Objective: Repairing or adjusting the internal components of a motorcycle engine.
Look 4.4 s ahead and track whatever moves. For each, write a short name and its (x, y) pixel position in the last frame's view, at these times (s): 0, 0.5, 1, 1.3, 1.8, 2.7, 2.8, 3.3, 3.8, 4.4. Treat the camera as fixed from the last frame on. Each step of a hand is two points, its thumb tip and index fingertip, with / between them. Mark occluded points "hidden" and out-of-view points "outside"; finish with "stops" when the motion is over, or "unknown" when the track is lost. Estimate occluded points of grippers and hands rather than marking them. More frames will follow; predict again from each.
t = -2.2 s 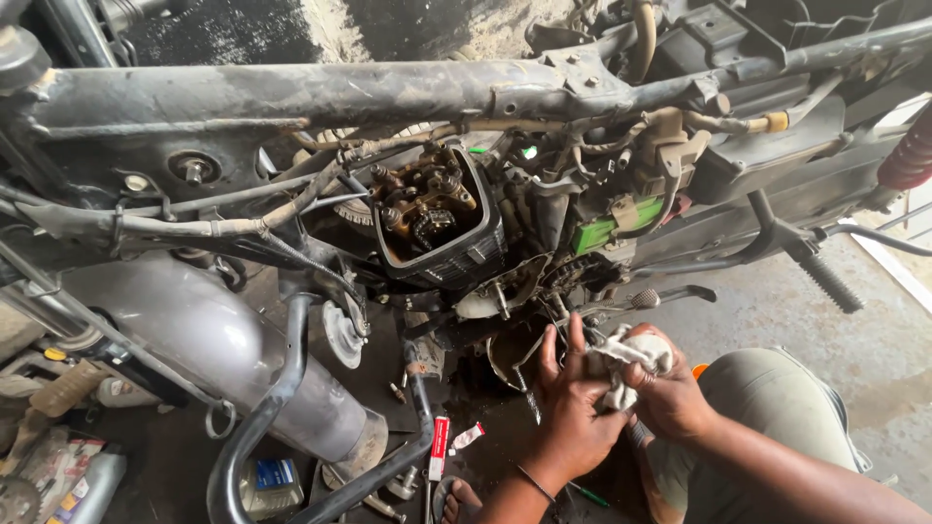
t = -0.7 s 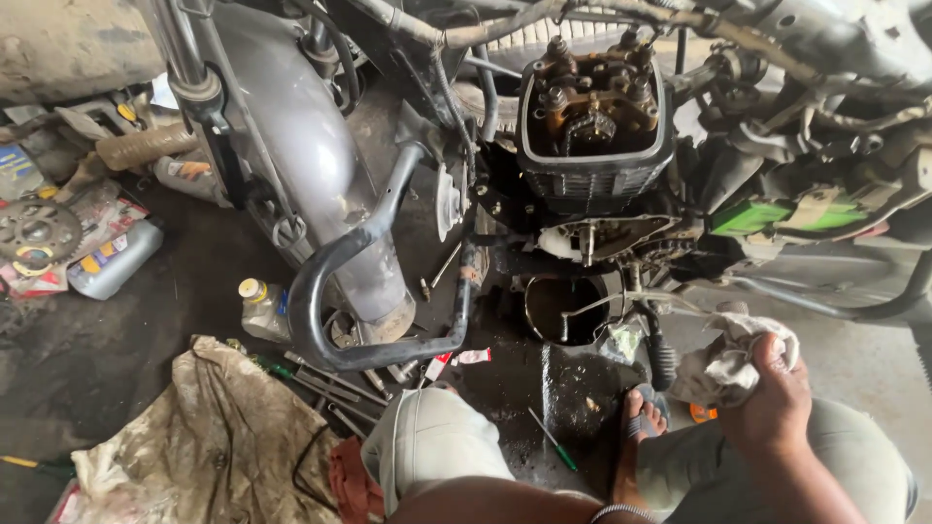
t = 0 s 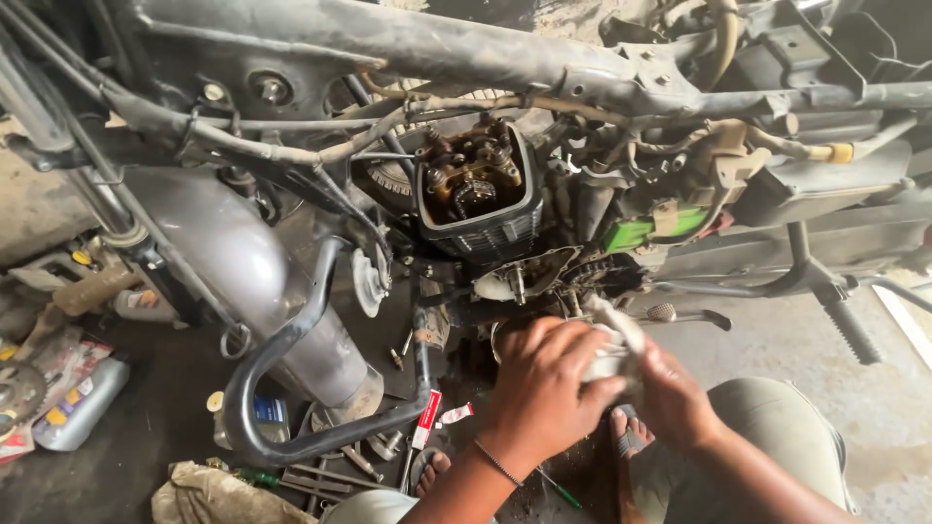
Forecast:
dirty white rag: (612, 349) (602, 381) (595, 376) (604, 368) (602, 368) (587, 373) (589, 373) (577, 373) (583, 374) (581, 380)
left hand: (623, 384)/(610, 350) (609, 396)/(575, 378) (610, 401)/(603, 391) (601, 385)/(583, 383) (582, 366)/(569, 354) (511, 153)/(482, 157) (507, 140)/(474, 150) (481, 159)/(470, 164) (501, 160)/(477, 168) (496, 163)/(472, 173)
right hand: (655, 352)/(617, 328) (614, 390)/(614, 384) (596, 425)/(586, 378) (597, 409)/(598, 394) (593, 400)/(597, 383) (581, 402)/(590, 386) (582, 402)/(590, 386) (574, 407)/(581, 380) (579, 408)/(572, 359) (580, 415)/(572, 365)

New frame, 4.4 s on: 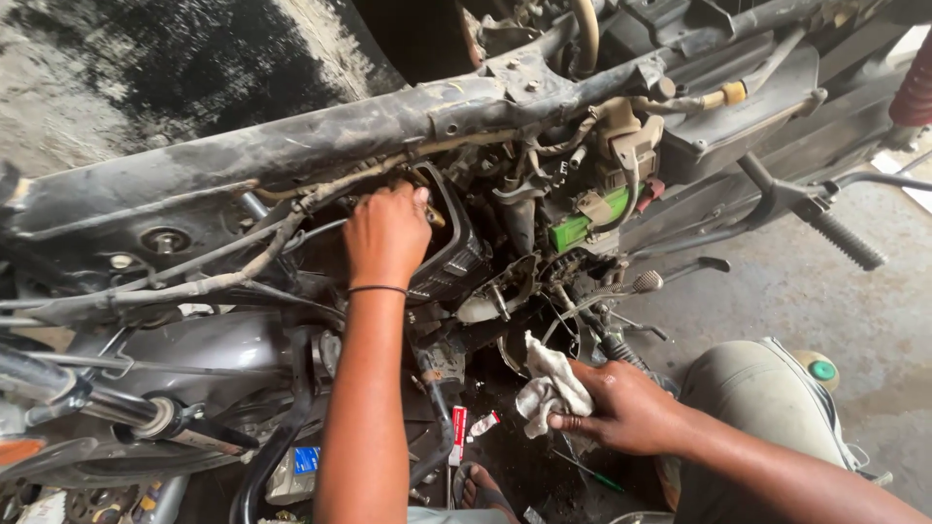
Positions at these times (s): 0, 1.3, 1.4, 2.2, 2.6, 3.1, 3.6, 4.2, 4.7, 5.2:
left hand: (422, 193)/(405, 207) (353, 198)/(345, 200) (355, 196)/(348, 197) (347, 202)/(350, 205) (350, 191)/(343, 193) (351, 208)/(345, 199) (337, 227)/(341, 211) (353, 209)/(345, 214) (369, 209)/(363, 205) (376, 211)/(370, 204)
right hand: (554, 422)/(542, 371) (558, 428)/(546, 380) (556, 428)/(548, 385) (557, 434)/(539, 378) (559, 433)/(538, 368) (562, 434)/(542, 371) (561, 436)/(538, 369) (563, 443)/(539, 374) (562, 437)/(539, 376) (562, 434)/(540, 372)

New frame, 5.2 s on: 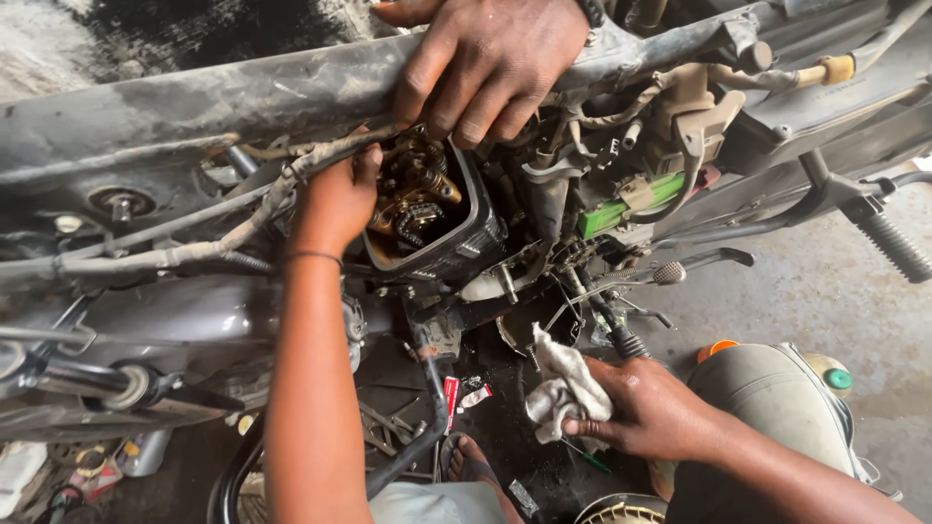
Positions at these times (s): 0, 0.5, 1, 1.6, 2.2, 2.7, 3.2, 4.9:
dirty white rag: (565, 386) (569, 379) (567, 381) (571, 386) (568, 400) (570, 396) (568, 394) (535, 399)
left hand: (380, 162)/(374, 153) (392, 340)/(369, 324) (380, 321)/(376, 320) (350, 151)/(333, 155) (347, 163)/(343, 160) (343, 170)/(342, 158) (344, 155)/(340, 149) unknown
right hand: (569, 430)/(550, 360) (569, 423)/(550, 354) (568, 424)/(556, 360) (571, 429)/(557, 366) (574, 443)/(548, 370) (576, 440)/(551, 368) (574, 442)/(552, 367) (550, 447)/(528, 379)

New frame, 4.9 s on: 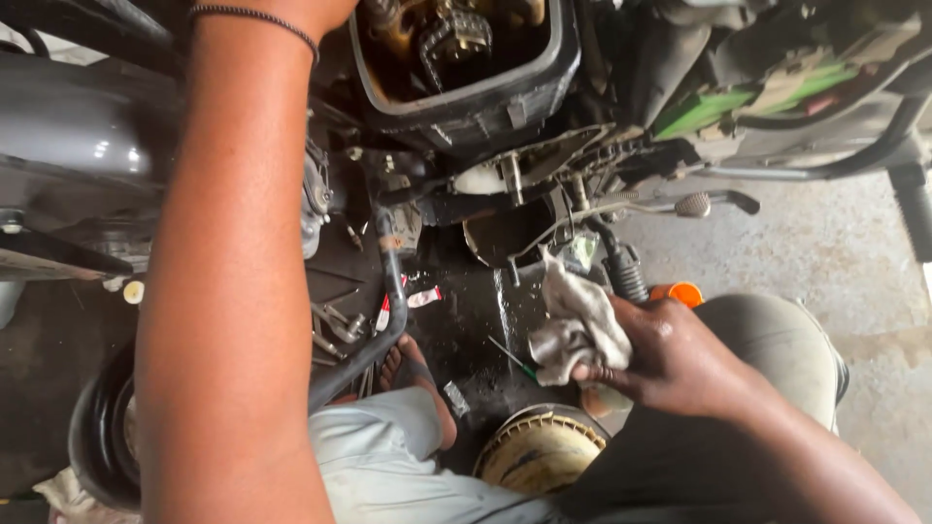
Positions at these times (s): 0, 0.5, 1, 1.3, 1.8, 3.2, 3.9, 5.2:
dirty white rag: (578, 323) (586, 334) (578, 354) (565, 390) (555, 352) (577, 319) (594, 311) (577, 317)
right hand: (585, 375)/(573, 301) (587, 389)/(577, 320) (595, 405)/(591, 333) (578, 433)/(562, 363) (566, 393)/(563, 329) (580, 362)/(586, 316) (574, 337)/(578, 299) (580, 351)/(590, 318)

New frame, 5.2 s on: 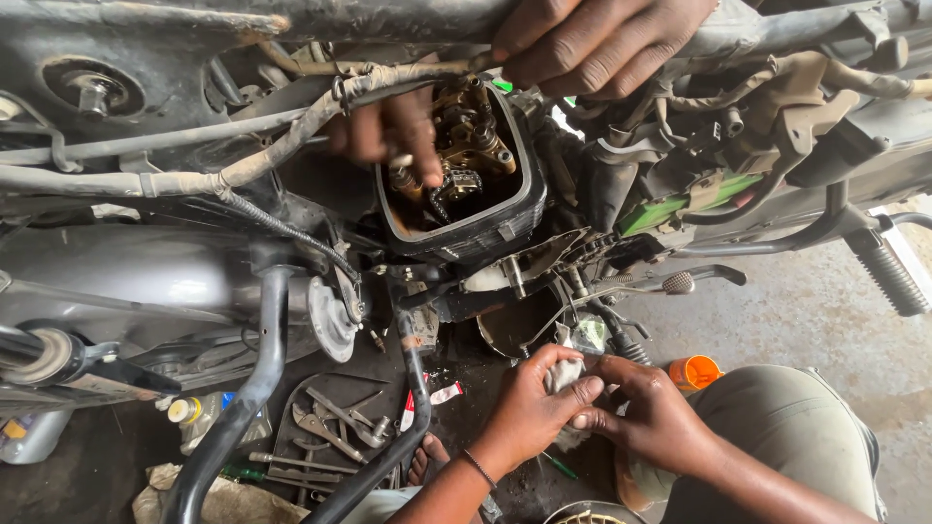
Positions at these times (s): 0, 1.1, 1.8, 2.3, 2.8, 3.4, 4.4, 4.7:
dirty white rag: (568, 387) (540, 398) (531, 397) (522, 399) (531, 388) (600, 394) (551, 325) (556, 355)
left hand: (598, 384)/(582, 369) (559, 362)/(541, 380) (547, 362)/(532, 368) (538, 366)/(524, 369) (542, 365)/(537, 362) (583, 396)/(584, 403) (542, 341)/(554, 339) (545, 370)/(550, 365)
right hand: (577, 420)/(580, 386) (593, 385)/(585, 384) (587, 392)/(581, 389) (577, 396)/(573, 392) (572, 412)/(566, 369) (580, 415)/(567, 357) (557, 369)/(539, 301) (557, 373)/(537, 338)

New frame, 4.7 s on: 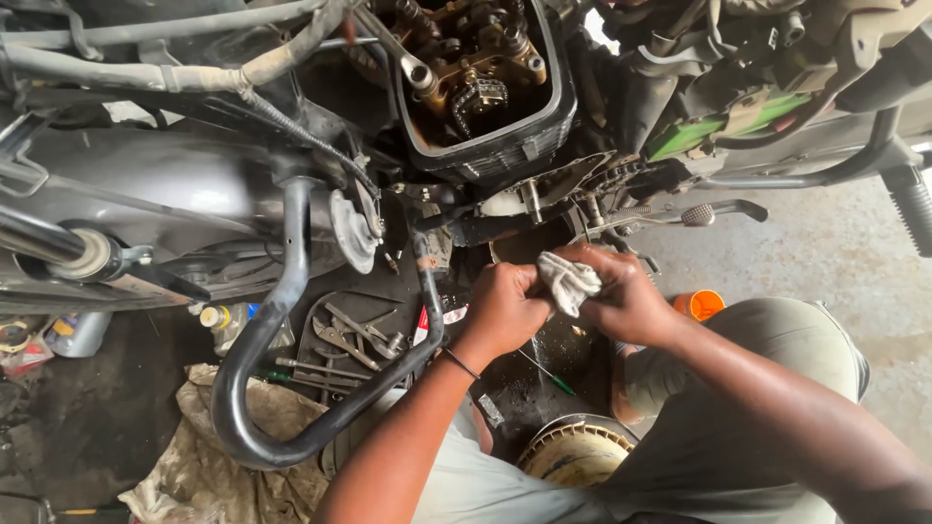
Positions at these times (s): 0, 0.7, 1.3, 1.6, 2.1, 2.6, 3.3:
dirty white rag: (568, 281) (554, 320) (550, 326) stops
left hand: (555, 295)/(561, 290) (522, 255)/(519, 242) unknown
right hand: (567, 299)/(551, 262) (576, 339)/(553, 294) (573, 346)/(545, 296) stops

